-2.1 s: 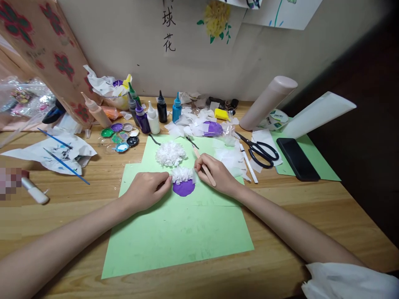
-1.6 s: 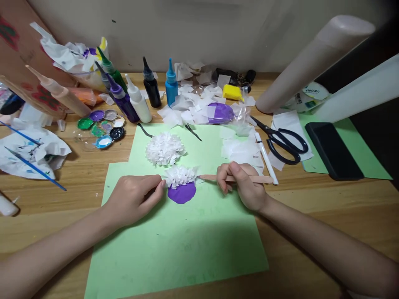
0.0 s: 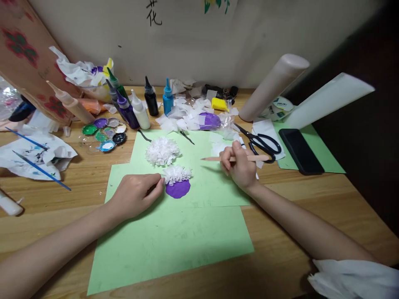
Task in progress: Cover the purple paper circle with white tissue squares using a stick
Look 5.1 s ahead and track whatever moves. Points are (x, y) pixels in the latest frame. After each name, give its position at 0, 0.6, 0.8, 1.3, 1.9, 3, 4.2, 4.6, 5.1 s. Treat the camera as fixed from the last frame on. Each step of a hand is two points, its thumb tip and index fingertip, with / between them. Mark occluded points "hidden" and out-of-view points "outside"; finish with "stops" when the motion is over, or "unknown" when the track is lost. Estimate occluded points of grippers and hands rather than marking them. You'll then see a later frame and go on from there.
wooden craft stick: (236, 159) (221, 163) (218, 166) (211, 172) (213, 169) (237, 156) (219, 179) (213, 173) (215, 174)
white tissue square: hidden hidden hidden hidden hidden (220, 154) (189, 181) (184, 179) (185, 178)
right hand: (233, 140)/(227, 167) (215, 149)/(217, 173) (208, 152)/(210, 175) (200, 159)/(205, 182) (207, 152)/(210, 180) (229, 158)/(227, 158) (215, 169)/(211, 191) (207, 160)/(208, 184) (209, 160)/(211, 184)

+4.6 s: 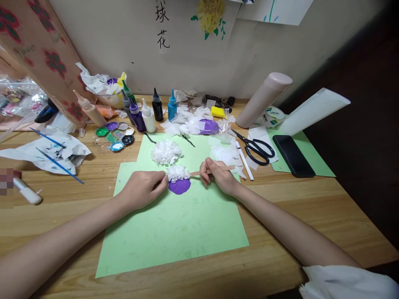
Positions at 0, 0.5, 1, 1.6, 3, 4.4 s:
wooden craft stick: (212, 171) (214, 171) (214, 173) (215, 148) (214, 166) (214, 181)
white tissue square: hidden hidden hidden (214, 152) (188, 180) (186, 178)
right hand: (206, 159)/(207, 181) (208, 159)/(210, 181) (206, 161)/(211, 182) (214, 144)/(211, 145) (204, 166)/(206, 170) (208, 167)/(210, 189)

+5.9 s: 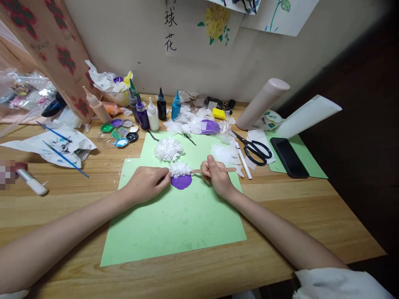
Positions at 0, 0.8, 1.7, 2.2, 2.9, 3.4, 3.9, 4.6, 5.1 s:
wooden craft stick: (214, 170) (238, 152) (189, 180) (187, 176) (197, 199) (194, 189) (213, 179) (227, 152) (197, 196)
white tissue square: hidden (224, 157) (174, 175) (176, 173) (177, 178) (176, 175) (177, 174) (177, 174) hidden
white tissue square: hidden hidden hidden hidden hidden hidden hidden (211, 157) (177, 193)
left hand: (170, 175)/(161, 184) (170, 173)/(161, 183) (170, 175)/(165, 175) (171, 178)/(169, 175) (170, 177)/(169, 176) (171, 175)/(170, 175) (169, 173)/(168, 176) (169, 171)/(170, 173) (171, 191)/(168, 193)
right hand: (207, 159)/(210, 180) (228, 159)/(230, 153) (179, 186)/(183, 186) (178, 179)/(181, 181) (189, 198)/(193, 203) (185, 184)/(190, 195) (205, 165)/(205, 185) (214, 156)/(218, 155) (183, 190)/(186, 197)

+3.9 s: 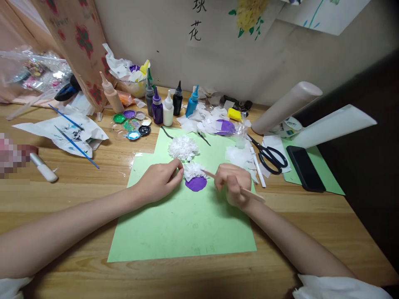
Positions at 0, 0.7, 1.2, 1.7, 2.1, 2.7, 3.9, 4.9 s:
wooden craft stick: (233, 185) (246, 156) (213, 201) (203, 218) (200, 210) (196, 204) (209, 190) (249, 166)
white tissue square: hidden (225, 159) (188, 193) (187, 188) (186, 182) (187, 179) (186, 176) hidden
left hand: (181, 172)/(180, 175) (183, 170)/(182, 171) (184, 192)/(179, 193) (180, 182)/(178, 181) (180, 178)/(178, 177) (180, 175)/(179, 174) (179, 171)/(177, 174) (182, 170)/(177, 177)
right hand: (227, 169)/(221, 189) (230, 159)/(236, 158) (199, 192)/(201, 200) (188, 209)/(196, 215) (188, 200)/(194, 208) (188, 187)/(189, 202) (202, 173)/(202, 195) (240, 160)/(242, 161)

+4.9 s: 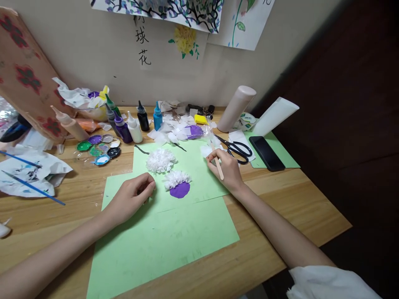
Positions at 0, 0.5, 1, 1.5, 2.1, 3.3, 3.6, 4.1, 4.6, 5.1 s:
wooden craft stick: (218, 164) (223, 156) (221, 174) (203, 182) (212, 203) (213, 191) (210, 190) (207, 185) (220, 175) (213, 170)
white tissue square: hidden (208, 168) (206, 171) (183, 188) (183, 188) (184, 182) (183, 182) (182, 179) hidden hidden
left hand: (156, 184)/(153, 192) (157, 184)/(153, 192) (157, 185)/(154, 193) (156, 185)/(153, 194) (157, 186)/(153, 194) (157, 187)/(153, 194) (157, 186)/(153, 194) (157, 188)/(154, 194) (160, 193)/(154, 197) (157, 193)/(153, 198)
right hand: (209, 161)/(210, 161) (211, 156)/(217, 152) (215, 178)/(215, 179) (188, 184)/(195, 184) (200, 197)/(205, 209) (204, 181)/(209, 198) (200, 181)/(206, 199) (196, 172)/(201, 191) (204, 170)/(210, 180) (200, 170)/(204, 170)

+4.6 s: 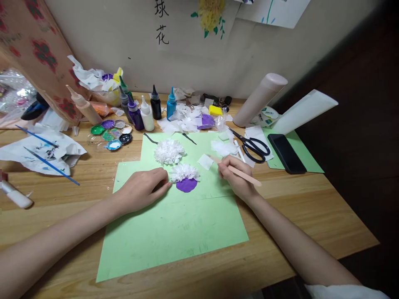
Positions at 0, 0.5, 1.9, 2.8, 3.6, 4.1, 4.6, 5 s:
wooden craft stick: (236, 171) (228, 166) (250, 163) (254, 164) (255, 164) (256, 165) (253, 164) (248, 159)
white tissue square: (206, 162) (206, 165) (230, 161) (232, 160) (234, 159) (234, 160) (231, 157) (228, 154)
left hand: (170, 184)/(163, 187) (167, 183)/(162, 188) (226, 161)/(218, 160) (226, 160)/(229, 164) (230, 160)/(228, 169) (230, 161)/(229, 169) (223, 157)/(219, 161) (211, 140)/(209, 146)
right hand: (218, 165)/(224, 175) (213, 164)/(218, 165) (231, 158)/(235, 160) (233, 161)/(239, 160) (233, 161)/(240, 160) (233, 162)/(241, 160) (231, 164)/(243, 161) (229, 159)/(240, 157)

